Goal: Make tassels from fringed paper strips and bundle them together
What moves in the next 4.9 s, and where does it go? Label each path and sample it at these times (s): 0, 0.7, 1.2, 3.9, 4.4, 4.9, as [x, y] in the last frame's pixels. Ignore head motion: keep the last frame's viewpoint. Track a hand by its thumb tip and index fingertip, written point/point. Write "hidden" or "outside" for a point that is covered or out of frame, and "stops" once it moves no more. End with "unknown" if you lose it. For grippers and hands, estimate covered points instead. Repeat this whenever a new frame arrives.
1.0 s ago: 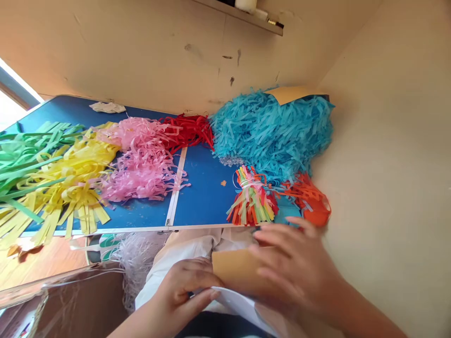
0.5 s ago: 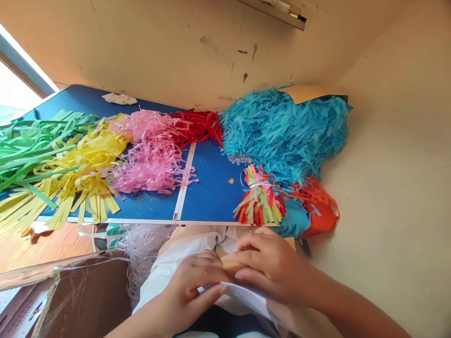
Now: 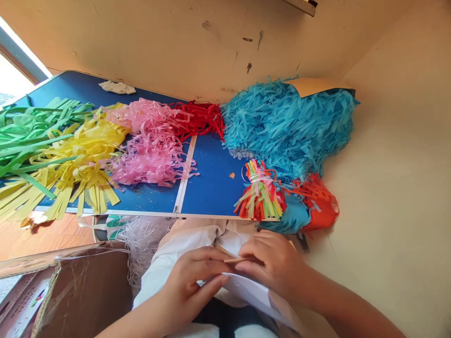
tan paper sheet: [236, 260] [231, 247] [240, 251] [234, 256] [244, 262] [254, 267]
white printed paper sheet: [255, 296] [251, 287] [252, 293] [257, 309] [266, 300] [270, 296]
left hand: [223, 278]/[237, 274] [215, 273]/[226, 272] [208, 280]/[221, 275] [208, 290]/[221, 289] unknown
right hand: [235, 263]/[239, 264] [243, 265]/[245, 257] [249, 267]/[251, 271] [248, 267]/[257, 275] [283, 258]/[280, 264] [287, 263]/[277, 253]

